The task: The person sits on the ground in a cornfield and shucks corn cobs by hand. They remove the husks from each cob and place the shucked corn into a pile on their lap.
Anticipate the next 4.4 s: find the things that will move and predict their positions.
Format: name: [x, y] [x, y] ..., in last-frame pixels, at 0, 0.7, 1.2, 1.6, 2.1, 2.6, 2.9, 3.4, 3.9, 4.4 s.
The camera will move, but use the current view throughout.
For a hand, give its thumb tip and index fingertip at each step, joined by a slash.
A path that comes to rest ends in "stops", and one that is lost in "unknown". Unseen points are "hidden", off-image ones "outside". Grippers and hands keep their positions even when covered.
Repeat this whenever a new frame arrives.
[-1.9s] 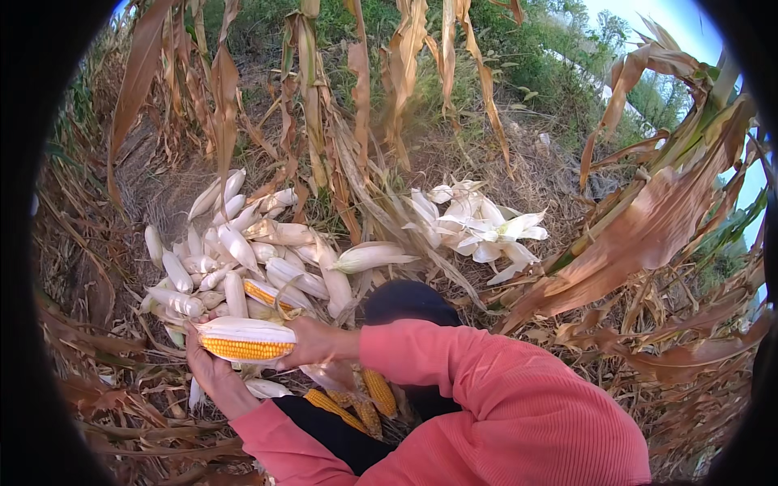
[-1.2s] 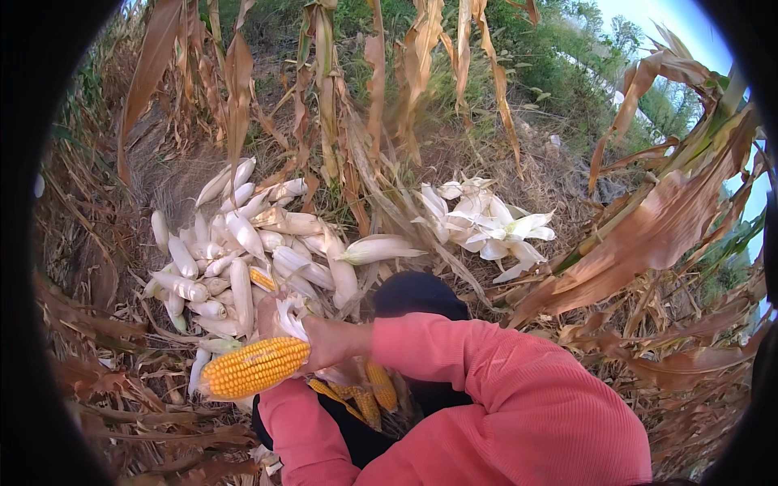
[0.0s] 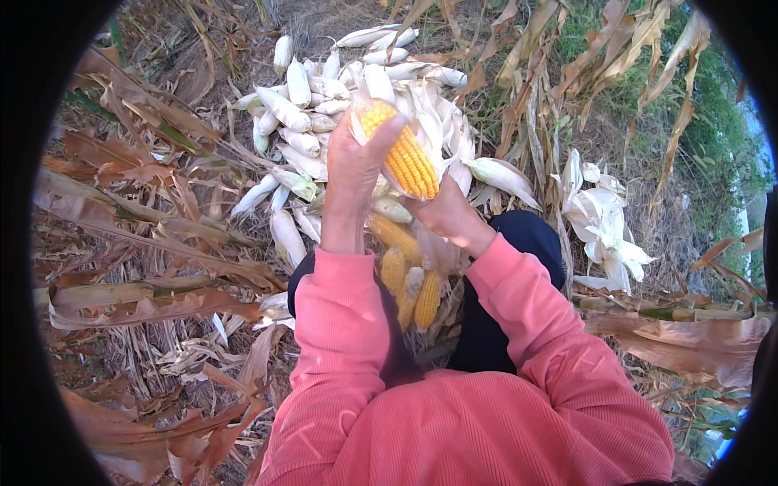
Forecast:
plump yellow corn cob: [399, 148] [475, 172] [371, 133] [356, 136] [386, 127] [398, 129] [421, 122] [408, 127] [389, 127] [405, 121]
white corn husk: [427, 139] [411, 162] [395, 186] [477, 181] [578, 261] stops
left hand: [401, 118]/[392, 108] [489, 184]/[474, 138] [297, 124]/[323, 112] [289, 141]/[312, 120] [309, 122]/[333, 105] [325, 114]/[353, 96] [347, 107]/[382, 95] [390, 114]/[380, 91] [350, 113]/[359, 101] [359, 113]/[381, 103]
right hand: [401, 193]/[403, 177] [402, 188]/[407, 151] [409, 179]/[405, 147] [609, 133]/[586, 118] [586, 159]/[580, 148] [386, 172]/[408, 121] [428, 135]/[415, 124] [416, 142]/[421, 117] [509, 122]/[506, 120] [627, 171]/[645, 155]

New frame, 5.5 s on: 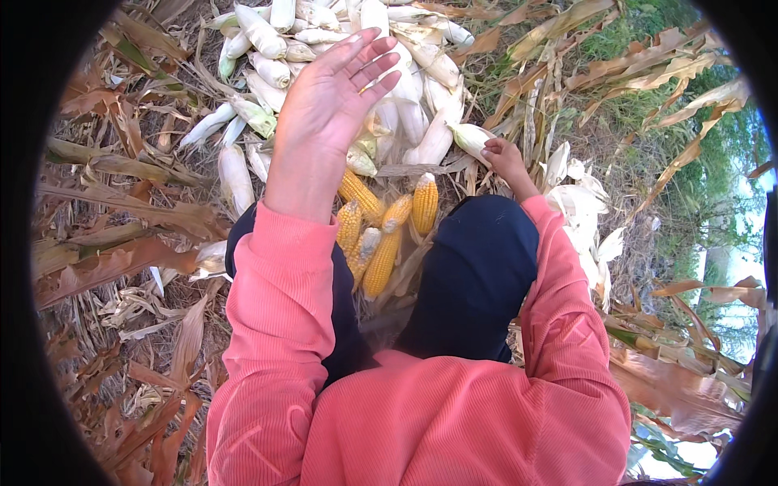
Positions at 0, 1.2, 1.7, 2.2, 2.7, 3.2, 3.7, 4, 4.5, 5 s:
corn cob with mottled kernels: [477, 143] [496, 16] [338, 67] [382, 67] [386, 78] [383, 100] [294, 84] [308, 83] [311, 98] [284, 92]
left hand: [356, 39]/[375, 35] [360, 48]/[401, 72] [293, 15]/[308, 7] [426, 59]/[414, 19] [426, 69]/[413, 27] [375, 24]/[373, 14] [214, 28]/[241, 25] [266, 9]/[265, 7] [265, 26]/[284, 16] [243, 41]/[265, 31]
right hand: [478, 153]/[482, 144] [548, 47]/[573, 27] [417, 42]/[429, 14] [428, 11]/[429, 2] [429, 15]/[427, 12] [453, 11]/[451, 8] [403, 219]/[406, 223] [397, 240]/[401, 231] [304, 174]/[321, 106] [307, 167]/[332, 106]

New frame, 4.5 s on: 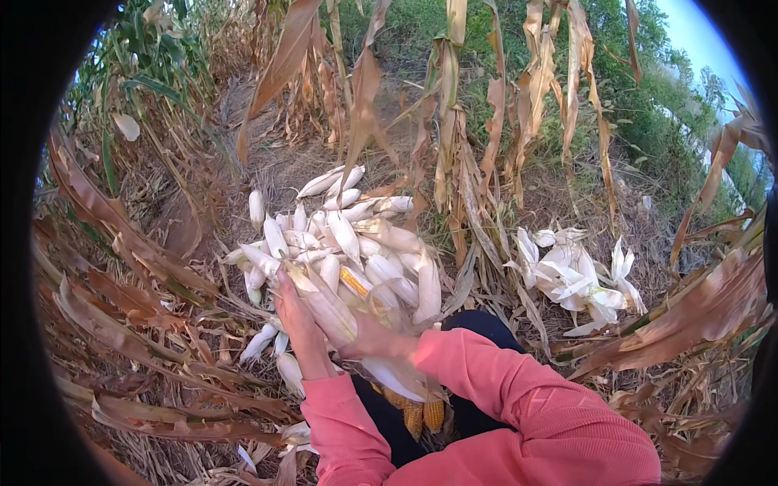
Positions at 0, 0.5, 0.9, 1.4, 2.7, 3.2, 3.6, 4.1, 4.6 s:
corn cob with mottled kernels: [325, 309] [308, 310] [331, 283] [409, 251] [338, 317] [340, 319] [341, 329] stops
white corn husk: hidden hidden hidden [354, 305] [389, 364] [387, 370] [393, 374] stops
left hand: [279, 277]/[285, 265] [269, 285]/[278, 274] [295, 286]/[305, 278] [291, 282]/[295, 284] [286, 273]/[307, 275] [286, 278]/[316, 271] [289, 284]/[304, 289] stops
right hand: [339, 355]/[333, 311] [339, 350]/[338, 310] [342, 324]/[335, 291] [412, 236]/[396, 238] [345, 314]/[334, 318] [351, 342]/[333, 322] [355, 351]/[333, 333] stops

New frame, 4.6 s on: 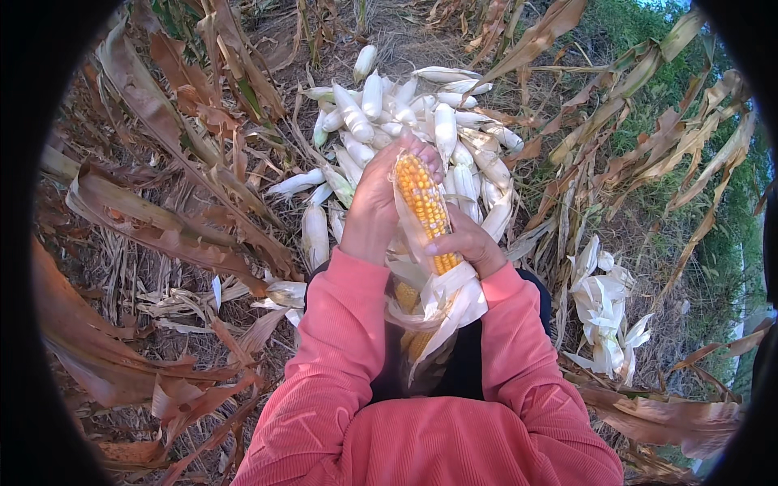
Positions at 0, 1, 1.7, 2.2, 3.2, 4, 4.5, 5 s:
corn cob with mottled kernels: [427, 213] [438, 189] [484, 185] [528, 184] [480, 181] [483, 191] [430, 154] [421, 154]
white corn husk: [444, 298] [438, 295] [414, 202] [416, 202] [467, 262] [457, 267] [471, 224] [456, 211]
left hand: [403, 131]/[412, 152] [412, 144]/[415, 140] [369, 146]/[373, 145] [331, 130]/[315, 122] [483, 215]/[486, 175] [479, 217]/[484, 177] [417, 166]/[416, 129] [408, 182]/[408, 127]
right hand: [433, 248]/[404, 213] [423, 216]/[424, 180] [504, 170]/[486, 164] [538, 167]/[534, 163] [485, 171]/[489, 163] [497, 170]/[502, 161] [555, 171]/[558, 171] [430, 224]/[440, 176]

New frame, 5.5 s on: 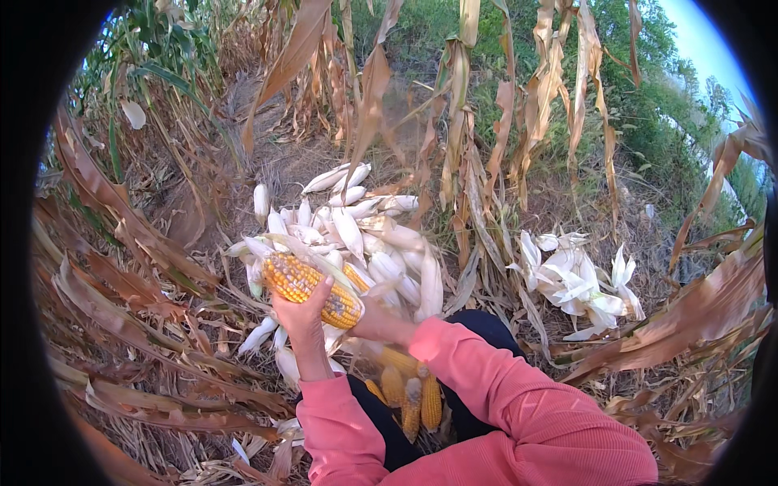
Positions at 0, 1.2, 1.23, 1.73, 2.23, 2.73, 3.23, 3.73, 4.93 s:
corn cob with mottled kernels: [312, 290] [316, 301] [319, 300] [380, 336] [449, 435] stops
slender corn cob with greenish husk: [323, 337] [323, 337] [323, 337] [323, 337] [323, 337] [317, 320] [309, 296] [308, 301] [325, 298]
white corn husk: [365, 310] [577, 212] [575, 218] [563, 254] stops
left hand: [328, 282]/[294, 262] [317, 268]/[298, 258] [319, 269]/[300, 259] [304, 266]/[302, 259] [296, 273]/[298, 267] [269, 286]/[270, 280] [250, 293]/[249, 290] [251, 281]/[260, 267] [275, 280]/[282, 273]
right hand: [341, 333]/[337, 313] [569, 235]/[572, 208] [563, 233]/[565, 204] [372, 352]/[361, 324] [364, 328]/[356, 312] [373, 344]/[373, 326] [340, 312]/[342, 311] [349, 345]/[343, 312] [362, 328]/[358, 288]

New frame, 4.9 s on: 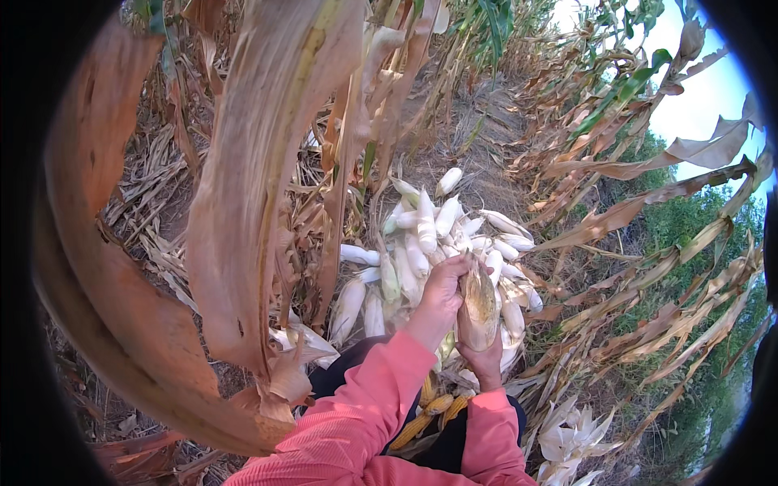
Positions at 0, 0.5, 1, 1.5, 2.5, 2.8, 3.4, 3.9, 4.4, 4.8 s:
slender corn cob with greenish husk: [478, 306] [500, 321] [514, 320] [514, 319] [526, 324] [520, 319] [506, 315] [505, 322] stops
left hand: [468, 257]/[479, 261] [486, 281]/[492, 285] [491, 295]/[493, 295] [501, 302]/[502, 305] [469, 268]/[464, 247] [500, 310]/[489, 297] [501, 296]/[507, 297] [499, 300]/[506, 306] [499, 306]/[501, 310] [504, 308]/[507, 313]
right hand: [458, 344]/[482, 319] [457, 337]/[461, 318] [520, 324]/[503, 312] [533, 307]/[516, 300] [564, 315]/[554, 308] [538, 303]/[537, 298] [546, 303]/[540, 296] [550, 301]/[542, 299] [546, 304]/[540, 307] [554, 307]/[546, 311]

